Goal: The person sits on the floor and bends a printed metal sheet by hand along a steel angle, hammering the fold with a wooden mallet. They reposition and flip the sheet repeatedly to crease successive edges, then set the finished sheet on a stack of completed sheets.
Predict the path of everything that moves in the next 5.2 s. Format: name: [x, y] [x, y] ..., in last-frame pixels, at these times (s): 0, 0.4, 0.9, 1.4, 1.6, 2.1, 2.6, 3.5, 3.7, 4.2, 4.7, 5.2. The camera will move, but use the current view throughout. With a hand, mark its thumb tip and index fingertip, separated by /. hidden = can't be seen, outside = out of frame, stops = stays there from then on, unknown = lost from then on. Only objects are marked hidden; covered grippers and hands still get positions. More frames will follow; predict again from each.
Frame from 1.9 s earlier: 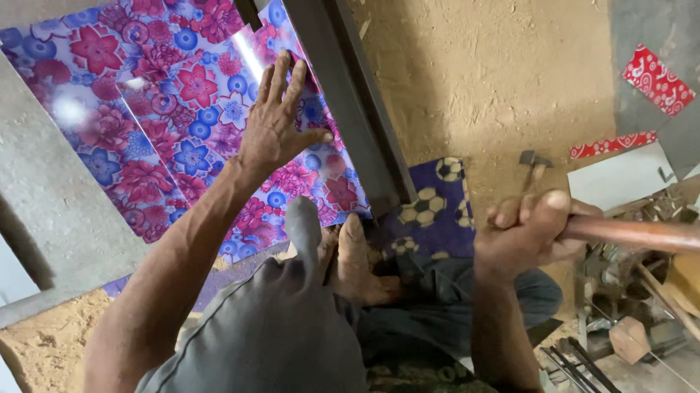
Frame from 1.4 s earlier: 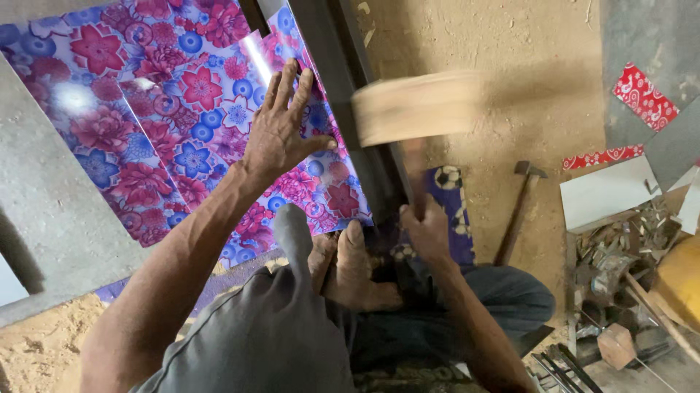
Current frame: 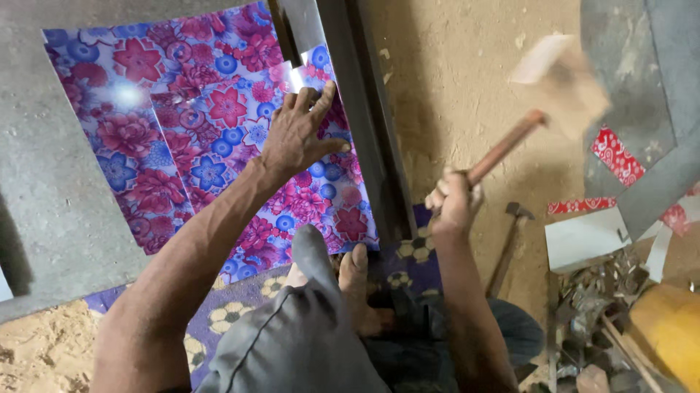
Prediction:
wooden mallet: [558, 93] [489, 47] [618, 83] [384, 107] [393, 145] [392, 146] [401, 158] stops
floral printed metal sheet: [262, 164] [262, 166] [261, 159] [264, 159] [263, 161] [274, 158] [275, 159] [276, 156] [276, 160] [269, 162] [258, 167] outside
left hand: [348, 152]/[329, 78] [346, 151]/[328, 75] [345, 147]/[328, 71] [349, 141]/[325, 78] [328, 126]/[304, 81] [276, 63]/[251, 41] [281, 47]/[253, 45] [276, 57]/[247, 57] [280, 58]/[250, 60] [271, 66]/[237, 65] [308, 269]/[282, 232] outside
right hand: [449, 171]/[453, 177] [425, 163]/[428, 164] [456, 144]/[459, 147] [387, 209]/[392, 211] [390, 242]/[405, 239] [407, 235]/[415, 224] [398, 230]/[403, 218] [393, 232]/[399, 219] [386, 233]/[394, 218] [371, 227]/[379, 220] [340, 197]/[338, 200] [350, 229]/[351, 218]

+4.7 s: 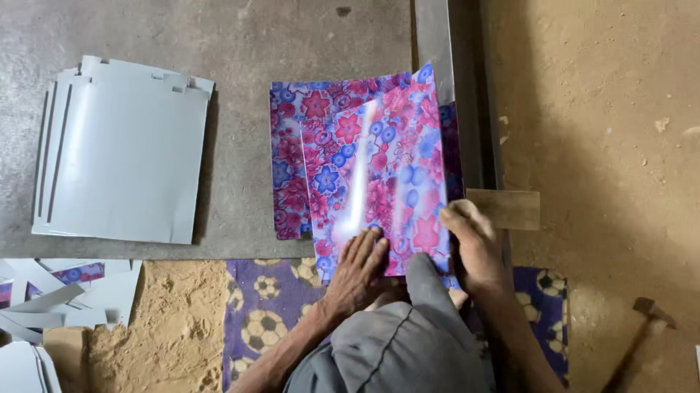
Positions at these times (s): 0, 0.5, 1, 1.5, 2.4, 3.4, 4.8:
floral printed metal sheet: [377, 180] [66, 120] [97, 133] stops
floral printed metal sheet: hidden [392, 203] [397, 188] [390, 176] [328, 149] [315, 179] [287, 175]
left hand: [396, 281]/[383, 238] [82, 217]/[80, 217] [343, 244]/[337, 224] [415, 279]/[412, 225] [392, 281]/[362, 232] [354, 310]/[337, 260] [350, 291]/[350, 280]
right hand: [446, 211]/[443, 216] [448, 247]/[449, 240] [469, 263]/[483, 250] [469, 233]/[466, 227] [372, 283]/[370, 217] [347, 329]/[358, 248] [306, 338]/[315, 257]

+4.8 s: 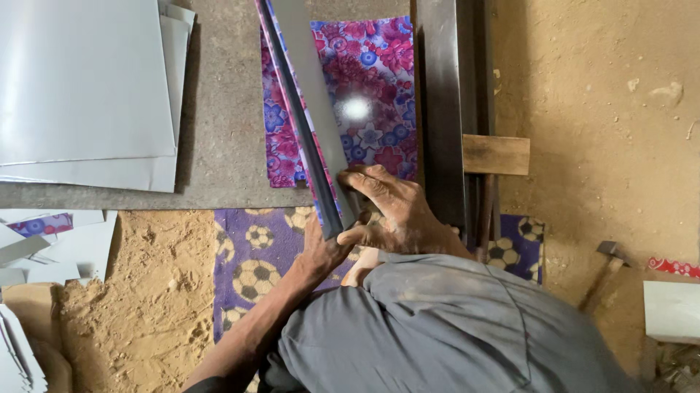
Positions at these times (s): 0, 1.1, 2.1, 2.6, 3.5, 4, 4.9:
floral printed metal sheet: [306, 115] [87, 67] [106, 79] [107, 78] [85, 71] [86, 54] [140, 61]
floral printed metal sheet: [355, 100] [355, 100] [355, 100] [355, 100] [355, 100] [355, 100] [320, 91]
left hand: [359, 224]/[358, 215] [20, 158]/[25, 166] [141, 165]/[143, 170] [114, 161]/[124, 163] [110, 147]/[74, 144] [176, 99]/[175, 76] [258, 86]/[256, 98]
right hand: [341, 242]/[349, 173] [385, 184]/[386, 168] [376, 178]/[379, 166] [374, 182]/[377, 170] [362, 170]/[365, 157] [386, 178]/[395, 162] [396, 135]/[396, 130]

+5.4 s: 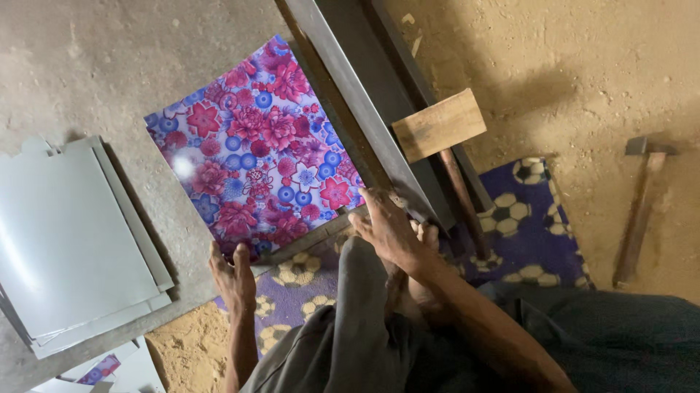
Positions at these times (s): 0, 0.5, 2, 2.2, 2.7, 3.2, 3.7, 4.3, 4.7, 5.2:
wooden mallet: [440, 128] [440, 128] [440, 128] [440, 128] [440, 128] [440, 128] [440, 128] [440, 128] [440, 143] [473, 166]
floral printed metal sheet: [257, 153] [254, 151] [289, 159] [332, 140] [330, 145] [323, 148] [319, 157] [297, 148] [296, 150] [296, 154]
left hand: [240, 246]/[209, 242] [241, 255]/[218, 245] [271, 266]/[262, 250] [304, 254]/[293, 237] [328, 258]/[292, 234] [323, 257]/[290, 237] [302, 247]/[278, 231] [396, 169]/[400, 142] [392, 182]/[398, 149] [392, 182]/[396, 155]
right hand: [352, 216]/[362, 186] [340, 241]/[347, 209] [391, 200]/[388, 188] [439, 184]/[438, 173] [444, 205]/[441, 174] [437, 189]/[436, 180] [433, 194]/[436, 191] [420, 197]/[421, 192] [452, 233]/[459, 214] [511, 258]/[503, 270]

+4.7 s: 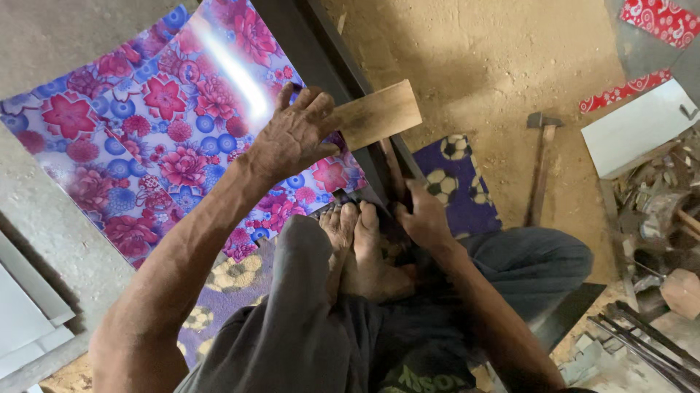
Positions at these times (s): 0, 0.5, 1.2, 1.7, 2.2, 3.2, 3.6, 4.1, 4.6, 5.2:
wooden mallet: [377, 117] [412, 137] [407, 143] [451, 244] [424, 171] [456, 139] [598, 225] [426, 157] [410, 168] [607, 197]
floral printed metal sheet: [224, 126] [225, 131] [224, 141] [224, 143] [223, 143] [229, 144] [235, 137] [243, 134] [248, 141] [250, 150]
left hand: [336, 157]/[339, 122] [336, 157]/[337, 128] [339, 159]/[340, 128] [341, 160]/[342, 129] [341, 160]/[339, 130] [340, 160]/[339, 133] [351, 166]/[345, 124] [354, 163]/[347, 123] [356, 166]/[348, 126] [355, 176]/[346, 139]
right hand: [397, 204]/[402, 186] [454, 221]/[446, 233] [446, 222]/[448, 233] [462, 258]/[470, 244] [459, 241]/[463, 235] [472, 228]/[470, 235] [509, 251]/[495, 241] [462, 228]/[460, 252] [449, 233]/[446, 251] [486, 240]/[478, 231]

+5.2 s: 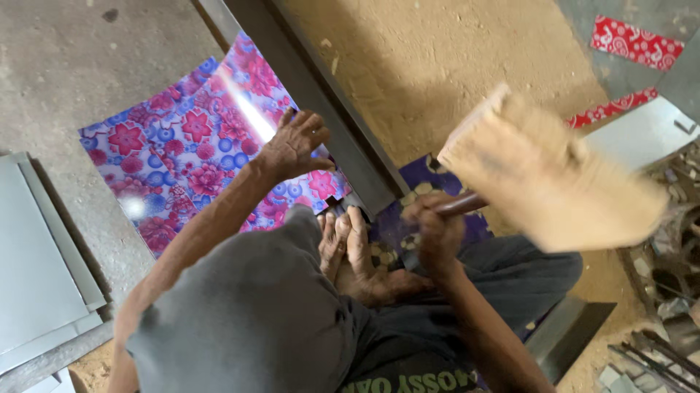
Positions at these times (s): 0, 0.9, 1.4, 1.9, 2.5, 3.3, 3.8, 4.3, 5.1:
wooden mallet: [547, 175] outside [279, 5] outside outside outside outside outside outside
floral printed metal sheet: [241, 147] [237, 142] [239, 139] [244, 139] [241, 138] [241, 138] [238, 134] [240, 133] [231, 140]
left hand: [330, 172]/[323, 141] [295, 78]/[282, 74] [297, 78]/[290, 84] [302, 82]/[295, 85] [300, 80]/[294, 83] [301, 79]/[292, 80] [297, 73]/[283, 57] [299, 75]/[290, 70] [290, 91]/[261, 61]
right hand: [429, 211]/[425, 206] [353, 81]/[352, 102] [327, 76]/[335, 99] [346, 64]/[345, 57] [321, 62]/[329, 73] [330, 55]/[333, 79] [345, 21]/[351, 46] [388, 12]/[369, 40] [354, 89]/[353, 97]

